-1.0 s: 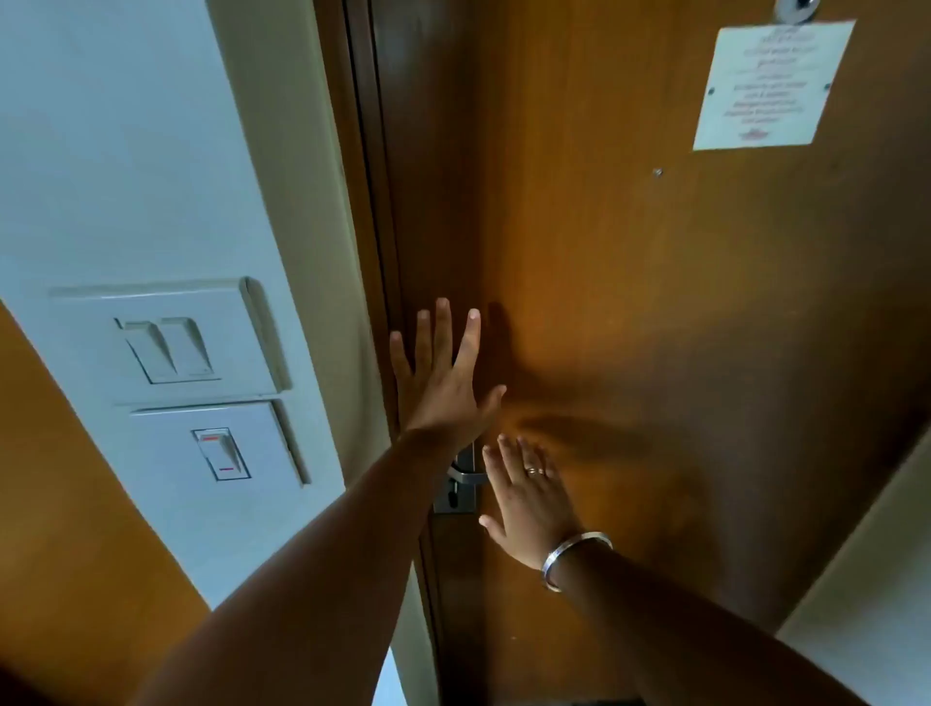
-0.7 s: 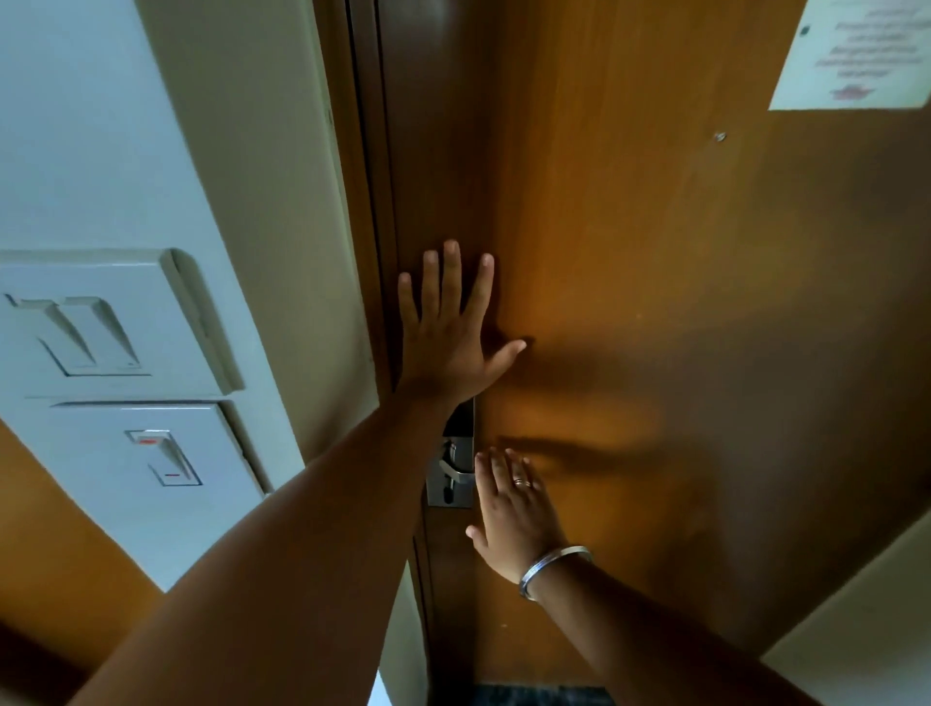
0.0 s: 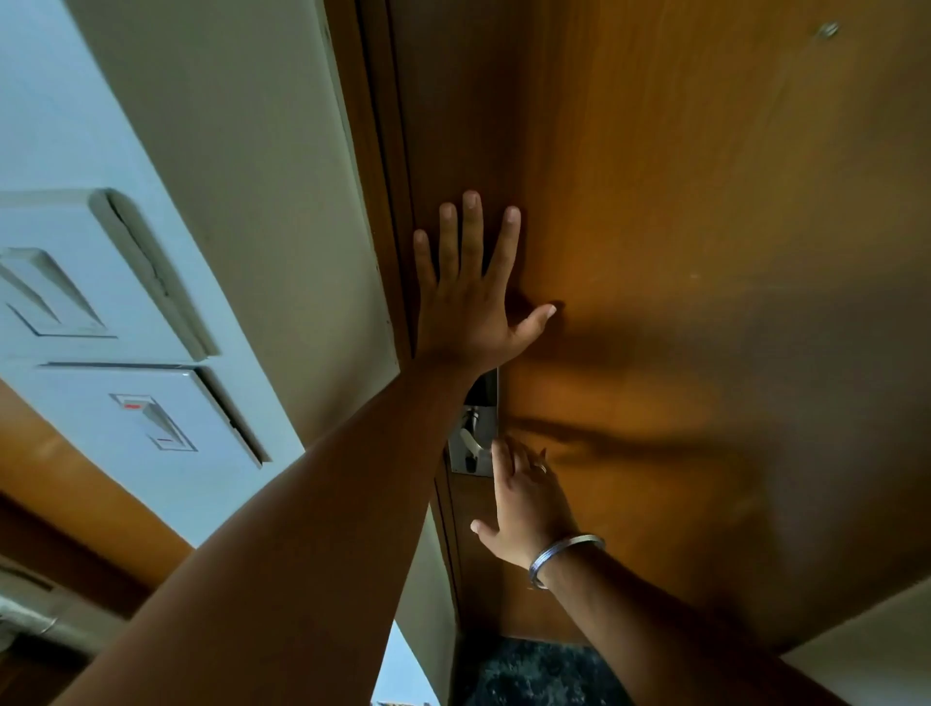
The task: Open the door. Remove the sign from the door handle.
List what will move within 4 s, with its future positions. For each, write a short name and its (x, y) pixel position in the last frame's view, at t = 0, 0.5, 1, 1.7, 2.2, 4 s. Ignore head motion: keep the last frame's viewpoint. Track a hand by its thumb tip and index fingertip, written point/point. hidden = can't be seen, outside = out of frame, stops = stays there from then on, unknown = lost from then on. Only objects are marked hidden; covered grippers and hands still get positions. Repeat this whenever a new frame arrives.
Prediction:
brown wooden door: (676, 306) (723, 294) (748, 379) outside hidden hidden
left hand: (548, 299)/(497, 212) (553, 329)/(501, 223) (562, 398)/(518, 287) outside/(470, 688) outside outside
right hand: (467, 518)/(493, 434) (490, 534)/(492, 456) (499, 623)/(504, 548) unknown

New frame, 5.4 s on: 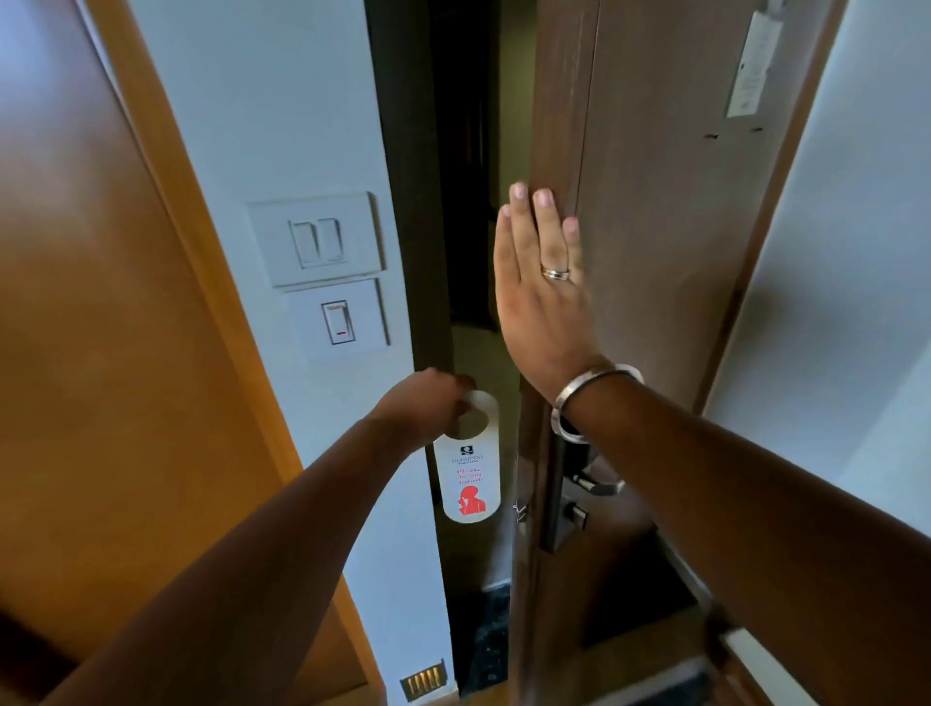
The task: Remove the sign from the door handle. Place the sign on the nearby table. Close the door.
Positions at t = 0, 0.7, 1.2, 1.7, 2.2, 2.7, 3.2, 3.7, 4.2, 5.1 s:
brown wooden door: (640, 320) (617, 310) (617, 310) (617, 310) (617, 310) (617, 310) (617, 310) (643, 229) (607, 228) (566, 230)
white do-not-disturb sign: (468, 460) (489, 477) (726, 514) (882, 684) outside hidden hidden hidden hidden hidden
left hand: (466, 405)/(466, 400) (473, 406)/(471, 404) (702, 461)/(708, 465) (826, 594)/(827, 595) (795, 652)/(783, 641) (725, 528)/(704, 489) (621, 345)/(586, 298) (573, 258)/(548, 188) (534, 248)/(507, 187) (476, 272)/(455, 194)
right hand: (523, 268)/(513, 202) (505, 475)/(502, 440) (732, 518)/(740, 522) (930, 699)/outside outside (815, 590)/(802, 552) (631, 356)/(638, 288) (582, 256)/(604, 177) (547, 246)/(572, 177) (510, 264)/(527, 188)

